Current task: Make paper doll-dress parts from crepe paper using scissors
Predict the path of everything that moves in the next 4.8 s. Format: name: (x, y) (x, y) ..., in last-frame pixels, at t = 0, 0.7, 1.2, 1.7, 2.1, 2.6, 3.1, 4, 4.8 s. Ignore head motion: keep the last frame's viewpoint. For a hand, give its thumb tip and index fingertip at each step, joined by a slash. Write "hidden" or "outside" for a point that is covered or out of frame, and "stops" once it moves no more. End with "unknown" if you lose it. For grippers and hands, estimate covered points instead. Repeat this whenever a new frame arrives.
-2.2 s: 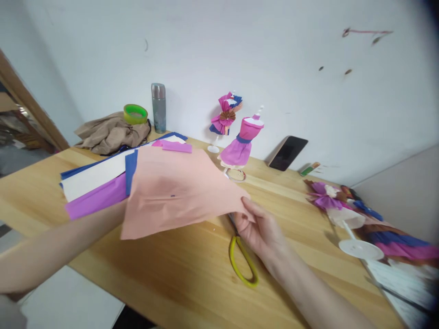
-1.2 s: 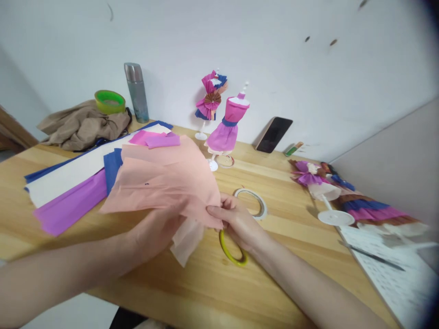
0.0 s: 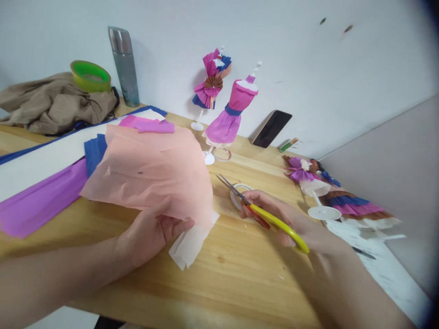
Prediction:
scissors with yellow and red handles: (257, 210) (257, 214) (248, 211) (244, 210) (242, 211) (242, 210) (239, 209) stops
left hand: (176, 198)/(180, 202) (178, 198)/(185, 198) (173, 196)/(188, 197) (170, 192)/(187, 194) (170, 194)/(188, 195) (169, 193)/(185, 196) (170, 195)/(183, 196) (170, 196)/(182, 199) (182, 211)/(183, 217)
right hand: (276, 241)/(243, 204) (251, 230)/(248, 221) (244, 225)/(235, 221) (247, 220)/(222, 222) (244, 225)/(225, 227) (244, 223)/(230, 226) (238, 224)/(229, 227) (237, 225)/(238, 226) (235, 229)/(236, 230)

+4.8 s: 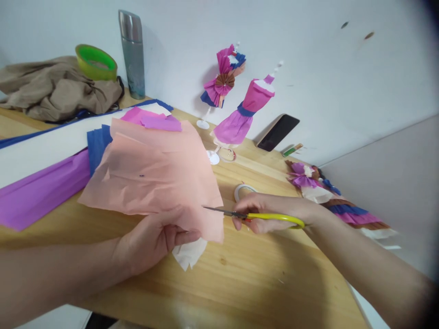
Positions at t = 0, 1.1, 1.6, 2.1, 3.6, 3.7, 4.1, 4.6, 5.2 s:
peach crepe paper sheet: (158, 176) (158, 176) (158, 176) (158, 178) (162, 179) (162, 179) (151, 171) (165, 131) (160, 156)
scissors with yellow and red handles: (250, 217) (240, 212) (240, 214) (237, 213) (247, 212) (247, 212) (247, 214) (260, 220) (255, 216)
left hand: (189, 211)/(191, 217) (190, 212)/(204, 210) (191, 214)/(196, 216) (195, 217)/(198, 219) (183, 201)/(183, 209) (183, 201)/(183, 210) (167, 190)/(169, 200) (192, 149)/(187, 137) (172, 175)/(178, 167)
right hand: (245, 233)/(243, 233) (235, 225)/(230, 230) (235, 229)/(234, 230) (233, 229)/(238, 231) (238, 227)/(250, 231) (238, 227)/(250, 231) (240, 232)/(230, 229) (251, 239)/(232, 220) (243, 229)/(231, 214)

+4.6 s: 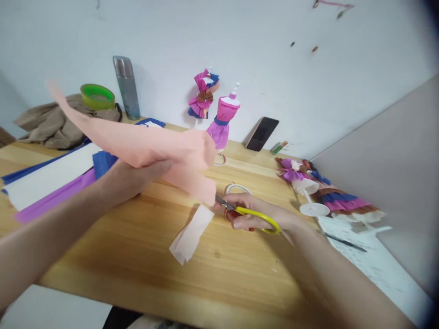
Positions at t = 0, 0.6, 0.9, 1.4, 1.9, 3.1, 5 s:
peach crepe paper sheet: (151, 148) (153, 167) (148, 165) (148, 167) (153, 169) (159, 177) hidden
scissors with yellow and red handles: (240, 211) (238, 209) (229, 202) (201, 197) (213, 194) (214, 205) (217, 208)
left hand: (172, 158)/(170, 150) (164, 181)/(169, 174) (148, 175)/(154, 168) (156, 185)/(156, 174) (156, 180)/(158, 169) (163, 189)/(170, 182) unknown
right hand: (231, 227)/(220, 215) (227, 221)/(220, 211) (214, 214)/(215, 205) (201, 209)/(191, 191) (211, 199)/(200, 195) (211, 214)/(205, 213) (213, 219)/(205, 219)

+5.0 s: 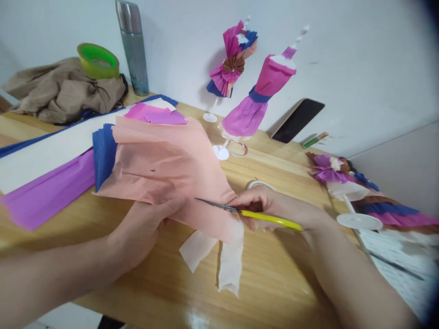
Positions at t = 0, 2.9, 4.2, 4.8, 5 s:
peach crepe paper sheet: hidden (183, 173) (212, 163) (201, 156) (201, 159)
scissors with yellow and red handles: (244, 214) (299, 221) (255, 184) (242, 183) (244, 185)
right hand: (240, 230)/(225, 225) (300, 246)/(263, 226) (231, 196)/(242, 181) (227, 191)/(234, 183) (231, 192)/(236, 185)

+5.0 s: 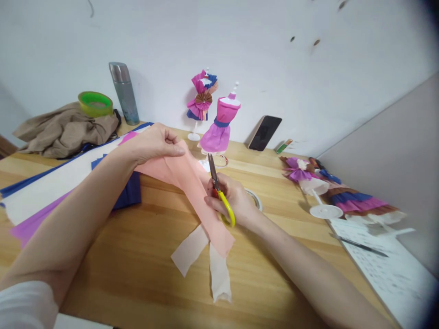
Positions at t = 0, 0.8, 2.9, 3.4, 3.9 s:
peach crepe paper sheet: (184, 175) (185, 176) (184, 178) (178, 180) (174, 182)
scissors with yellow and red handles: (219, 193) (221, 194) (219, 196) (212, 205) (230, 200)
right hand: (210, 200)/(213, 194) (208, 204)/(212, 196) (202, 204)/(207, 193) (195, 218)/(201, 202) (229, 196)/(216, 201)

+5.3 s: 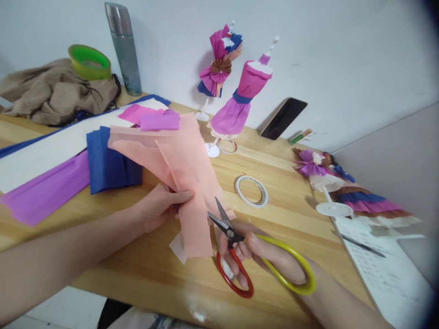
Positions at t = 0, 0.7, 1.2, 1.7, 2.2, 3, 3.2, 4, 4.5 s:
scissors with yellow and red handles: (246, 247) (230, 228) (246, 237) (249, 254) (242, 242) (251, 229) (258, 233) (248, 214) (198, 282)
white crepe paper strip: (178, 248) (178, 248) (178, 248) (178, 248) (178, 248) (178, 248) (178, 248) (178, 248) (159, 282)
left hand: (200, 193)/(193, 193) (200, 201)/(197, 200) (198, 193)/(194, 195) (199, 191)/(190, 199) (199, 193)/(195, 195) (203, 199)/(203, 200) (207, 219)/(202, 227) (163, 165)/(162, 166) (163, 153)/(157, 151)
right hand: (245, 228)/(224, 252) (231, 211)/(209, 231) (243, 220)/(224, 241) (247, 242)/(231, 260) (238, 228)/(224, 249) (245, 222)/(231, 232) (252, 231)/(238, 238) (232, 220)/(227, 214) (207, 270)/(191, 264)

